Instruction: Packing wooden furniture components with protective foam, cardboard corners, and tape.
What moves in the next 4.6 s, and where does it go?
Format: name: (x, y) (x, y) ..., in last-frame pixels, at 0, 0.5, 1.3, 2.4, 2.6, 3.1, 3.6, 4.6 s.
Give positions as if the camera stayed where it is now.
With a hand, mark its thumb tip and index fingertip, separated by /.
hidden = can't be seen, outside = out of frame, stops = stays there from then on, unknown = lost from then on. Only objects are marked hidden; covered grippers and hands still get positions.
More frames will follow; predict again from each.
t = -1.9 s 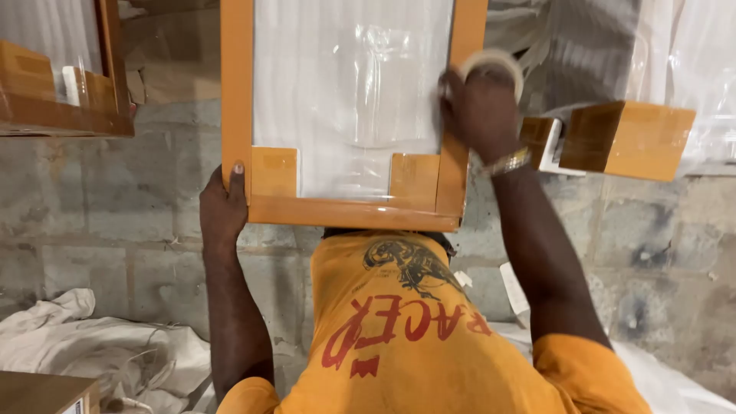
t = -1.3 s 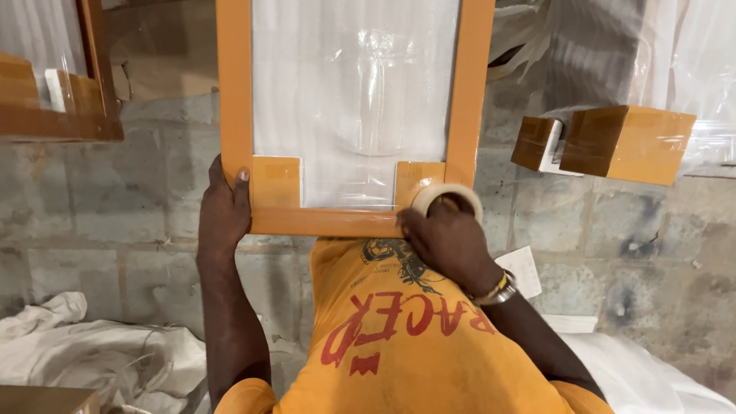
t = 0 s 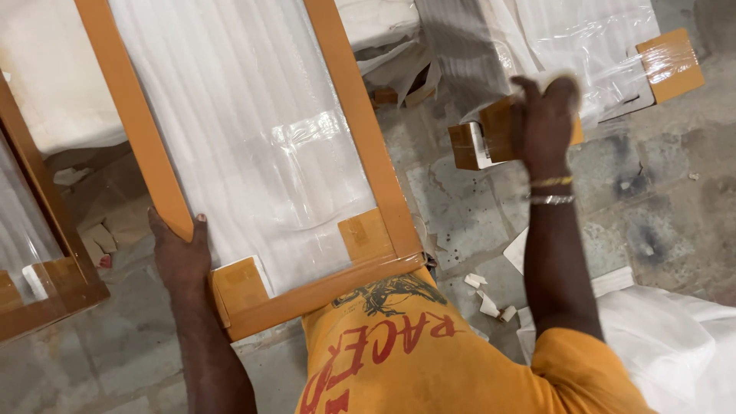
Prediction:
roll of clear tape: (560, 94) (567, 83) (547, 87) (312, 180) stops
right hand: (513, 101)/(519, 81) (519, 83)/(527, 73) (514, 84)/(521, 73) (307, 224)/(297, 215) stops

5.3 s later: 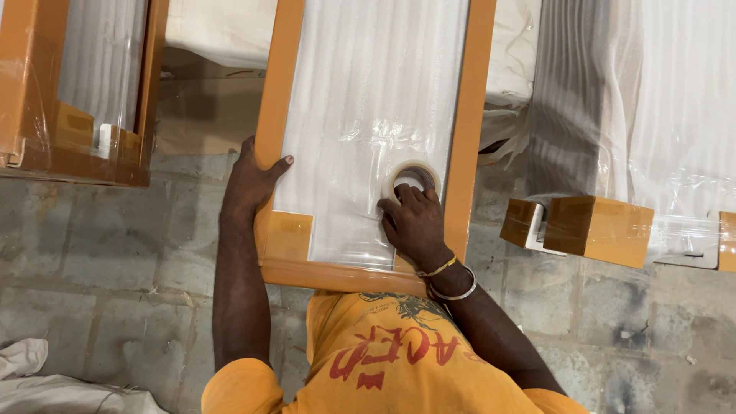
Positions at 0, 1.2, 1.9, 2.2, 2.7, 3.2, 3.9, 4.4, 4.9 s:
left hand: (292, 160)/(262, 136) (294, 159)/(264, 137) (293, 159)/(264, 137) (291, 156)/(264, 137) (293, 156)/(266, 137) (296, 154)/(266, 136) (287, 147)/(253, 126) stops
right hand: (384, 216)/(382, 204) (385, 214)/(383, 204) (384, 215)/(383, 204) (386, 215)/(385, 204) (402, 217)/(377, 196) (392, 214)/(366, 183) (215, 386)/(197, 359) (209, 373)/(208, 359) (215, 331)/(221, 324)

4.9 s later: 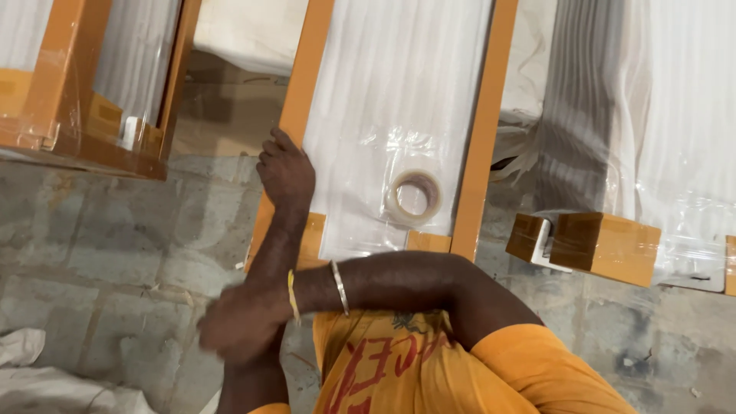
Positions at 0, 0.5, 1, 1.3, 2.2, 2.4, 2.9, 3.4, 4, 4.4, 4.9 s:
roll of clear tape: (413, 197) (413, 197) (413, 197) (413, 197) (413, 197) (413, 197) (413, 197) (418, 191) (684, 220) (685, 232) (663, 240)
foam-wrapped furniture package with cardboard corners: (386, 129) (386, 129) (386, 129) (386, 129) (386, 129) (386, 129) (386, 129) (386, 129) (386, 129) (386, 129) (405, 134)
left hand: (301, 152)/(270, 132) (300, 152)/(270, 131) (297, 151)/(267, 131) (295, 152)/(265, 132) (299, 144)/(269, 125) (299, 139)/(266, 122) (303, 140)/(267, 120) (309, 148)/(270, 128) (286, 164)/(292, 168) (268, 207)/(274, 206) (257, 230)/(267, 225)
right hand: (223, 330)/(229, 324) (225, 361)/(224, 351) (238, 361)/(232, 356) (241, 288)/(239, 278) (218, 311)/(221, 298) (235, 345)/(235, 330) (239, 370)/(253, 353) (401, 224)/(383, 191) (648, 227)/(656, 206) (654, 240)/(673, 213) (480, 251)/(479, 250)

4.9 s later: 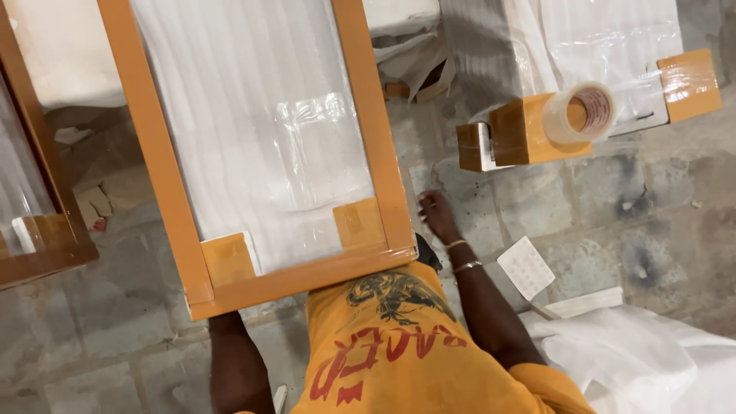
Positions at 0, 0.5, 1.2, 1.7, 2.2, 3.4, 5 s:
foam-wrapped furniture package with cardboard corners: (259, 132) (271, 118) (249, 113) (227, 131) (205, 123) (209, 141) (240, 136)
left hand: (187, 269)/(198, 257) (181, 303)/(197, 278) (184, 300)/(192, 275) (274, 252)/(284, 237) (282, 260)/(292, 250) outside/(6, 342) unknown
right hand: (420, 198)/(421, 197) (380, 200)/(375, 207) (423, 194)/(422, 212) (271, 376)/(249, 332) (115, 366)/(96, 350) (428, 179)/(428, 178) (366, 216)/(362, 214)

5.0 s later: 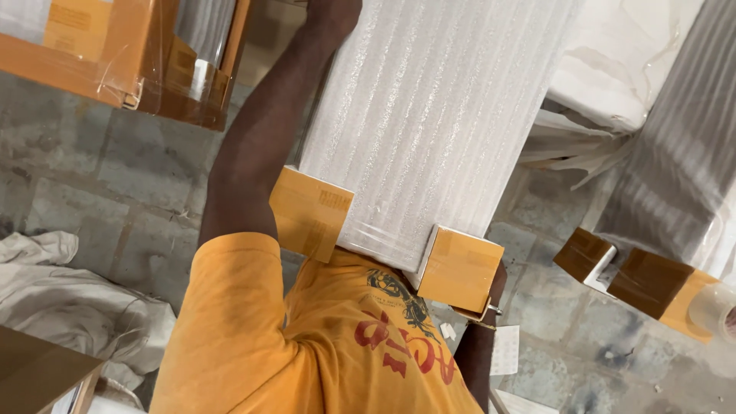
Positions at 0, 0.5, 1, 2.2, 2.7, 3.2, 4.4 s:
foam-wrapped furniture package with cardboard corners: (425, 121) (427, 123) (422, 114) (449, 104) stops
long brown cardboard edge protector: hidden hidden hidden hidden (427, 67) (427, 67) (466, 51)
right hand: (482, 258)/(476, 252) (477, 259)/(476, 252) (469, 257)/(473, 248) (472, 260)/(473, 256) (506, 258)/(505, 253) (465, 184)/(470, 173) (400, 169)/(408, 170)

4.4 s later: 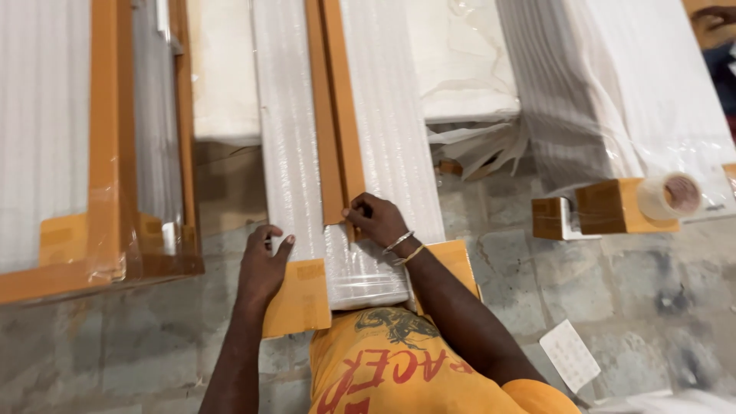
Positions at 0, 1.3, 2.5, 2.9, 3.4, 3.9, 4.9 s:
long brown cardboard edge protector: (344, 109) (344, 110) (376, 95) (366, 105) (377, 110) (375, 114) (314, 139)
right hand: (345, 212)/(353, 211) (344, 214)/(355, 214) (390, 191)/(400, 177) (375, 206)/(382, 195) (385, 193)/(365, 189) (373, 205)/(366, 181) (323, 236)/(344, 197)

